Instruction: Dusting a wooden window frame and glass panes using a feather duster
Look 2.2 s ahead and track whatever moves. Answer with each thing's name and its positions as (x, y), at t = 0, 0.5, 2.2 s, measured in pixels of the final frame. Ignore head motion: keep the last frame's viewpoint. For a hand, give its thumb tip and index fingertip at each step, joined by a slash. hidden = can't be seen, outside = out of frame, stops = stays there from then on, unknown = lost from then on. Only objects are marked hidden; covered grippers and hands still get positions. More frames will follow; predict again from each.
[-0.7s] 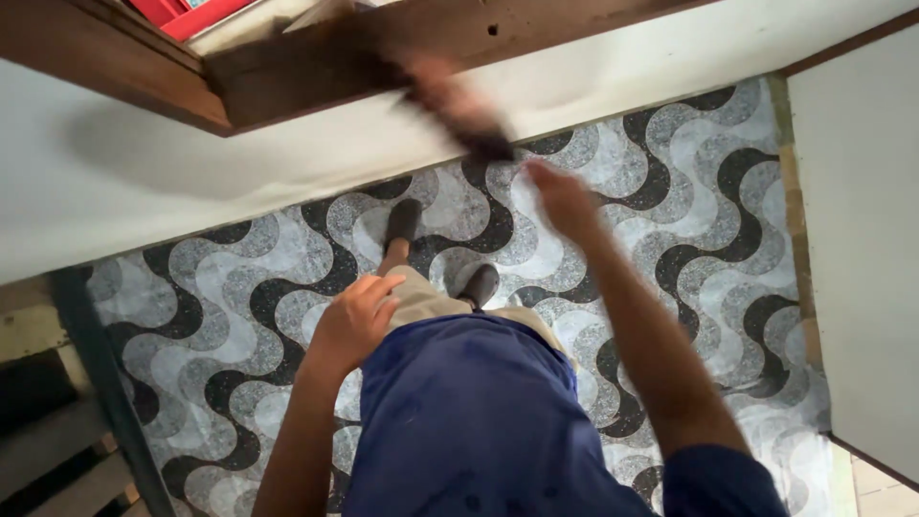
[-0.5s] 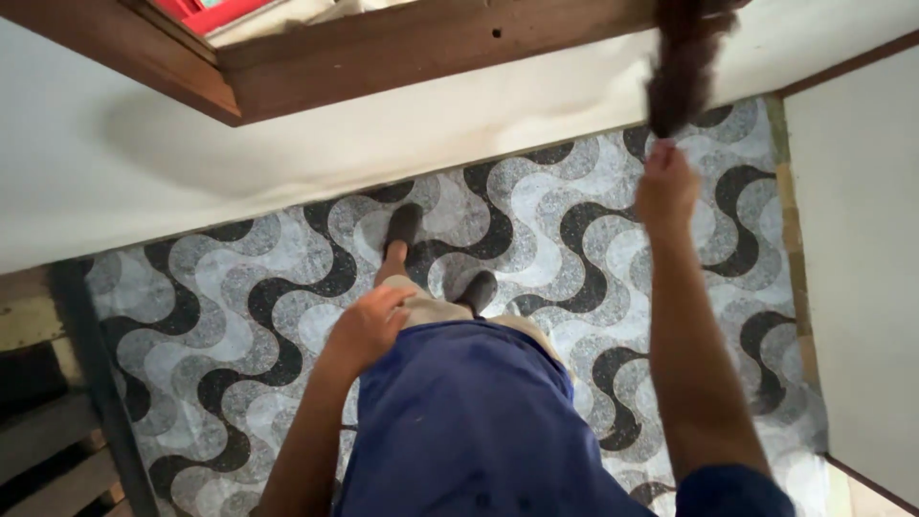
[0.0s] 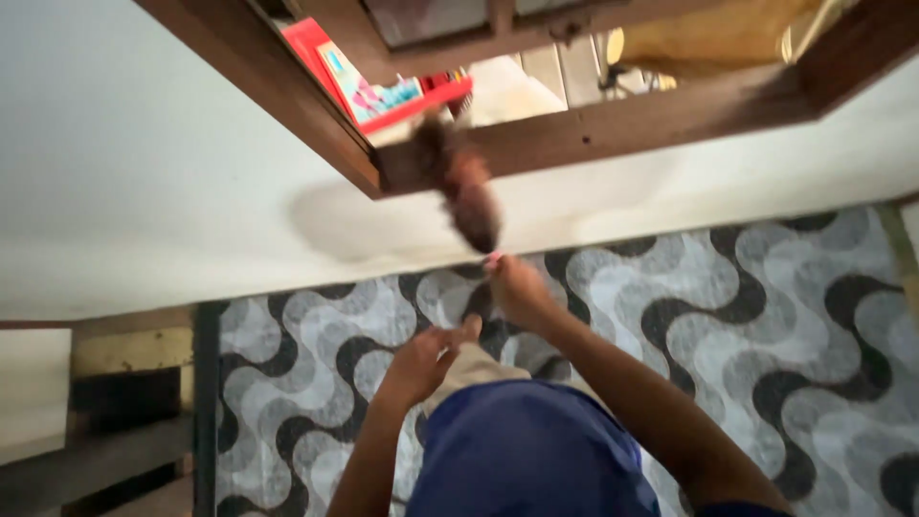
brown feather duster: (462, 184) (349, 101) outside
left hand: (461, 347)/(461, 333) (407, 350)/(412, 331) (422, 250)/(434, 232)
right hand: (485, 268)/(492, 270) (448, 209)/(451, 207) outside

